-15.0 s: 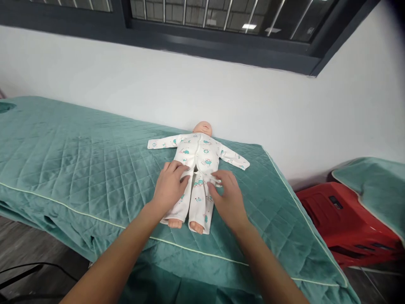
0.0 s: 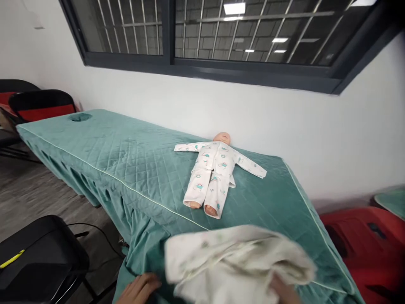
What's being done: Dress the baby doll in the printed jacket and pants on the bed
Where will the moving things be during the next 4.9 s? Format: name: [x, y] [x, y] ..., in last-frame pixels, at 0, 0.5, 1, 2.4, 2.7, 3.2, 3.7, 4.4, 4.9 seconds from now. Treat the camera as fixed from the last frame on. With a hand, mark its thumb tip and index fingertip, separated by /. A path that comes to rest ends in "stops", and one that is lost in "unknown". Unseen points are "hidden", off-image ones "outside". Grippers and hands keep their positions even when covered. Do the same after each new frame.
crumpled cream baby garment: hidden [294, 214] [289, 209] [267, 167] stops

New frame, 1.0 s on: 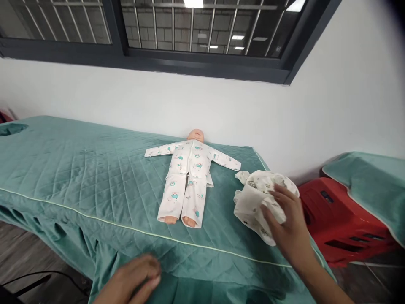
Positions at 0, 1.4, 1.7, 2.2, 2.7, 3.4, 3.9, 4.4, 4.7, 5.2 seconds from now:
crumpled cream baby garment: [263, 203] [238, 162] stops
left hand: [159, 281]/[160, 284] [193, 141]/[197, 139] [192, 141]/[198, 140] [192, 141]/[197, 140] [193, 141]/[197, 140] [193, 141]/[198, 140] [193, 141]/[197, 141] [194, 144]/[198, 146] stops
right hand: [263, 207]/[270, 192] [197, 145]/[196, 141] [197, 145]/[195, 142] [194, 146]/[191, 142] [195, 146]/[195, 143] [195, 145]/[196, 140] [195, 145]/[196, 139] [199, 145]/[201, 141] [201, 146]/[197, 147] [199, 151]/[195, 148]

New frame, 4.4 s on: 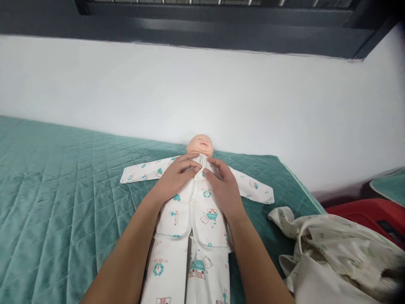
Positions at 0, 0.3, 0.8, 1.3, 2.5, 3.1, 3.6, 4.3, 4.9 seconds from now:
left hand: [198, 168]/[204, 172] [195, 173]/[201, 177] [197, 178]/[201, 177] [197, 180]/[199, 177] [189, 204]/[196, 205] [192, 206]/[196, 202] [194, 206]/[194, 202] stops
right hand: [206, 169]/[208, 160] [210, 173]/[204, 177] [208, 185]/[199, 179] [205, 183]/[197, 181] [196, 201]/[200, 168] [195, 199]/[198, 168] [196, 199]/[198, 169] [196, 202]/[202, 197] [199, 199]/[204, 198]

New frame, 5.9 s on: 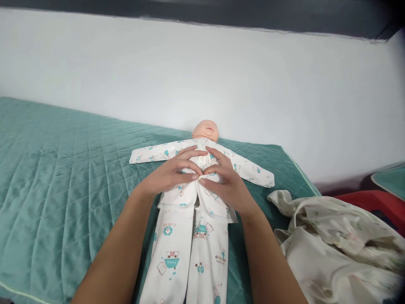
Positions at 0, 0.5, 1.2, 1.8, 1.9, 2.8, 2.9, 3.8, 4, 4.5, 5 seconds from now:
white printed baby jacket: [200, 174] [200, 174] [200, 171] [198, 169] [198, 169] [201, 166] [200, 167] [197, 167] [196, 167] [198, 164] [201, 163]
left hand: [200, 177]/[204, 178] [203, 179]/[202, 178] [202, 166]/[201, 154] [196, 154]/[197, 156] [195, 154]/[195, 156] [166, 143]/[167, 146] [174, 146]/[172, 148] unknown
right hand: [201, 180]/[202, 177] [203, 177]/[202, 177] [228, 160]/[226, 165] [218, 161]/[223, 159] [226, 160]/[230, 158] [242, 169]/[242, 157] [242, 167]/[243, 156] [265, 176]/[255, 163] [235, 170]/[230, 157] [223, 158]/[219, 147] [234, 153]/[227, 153]

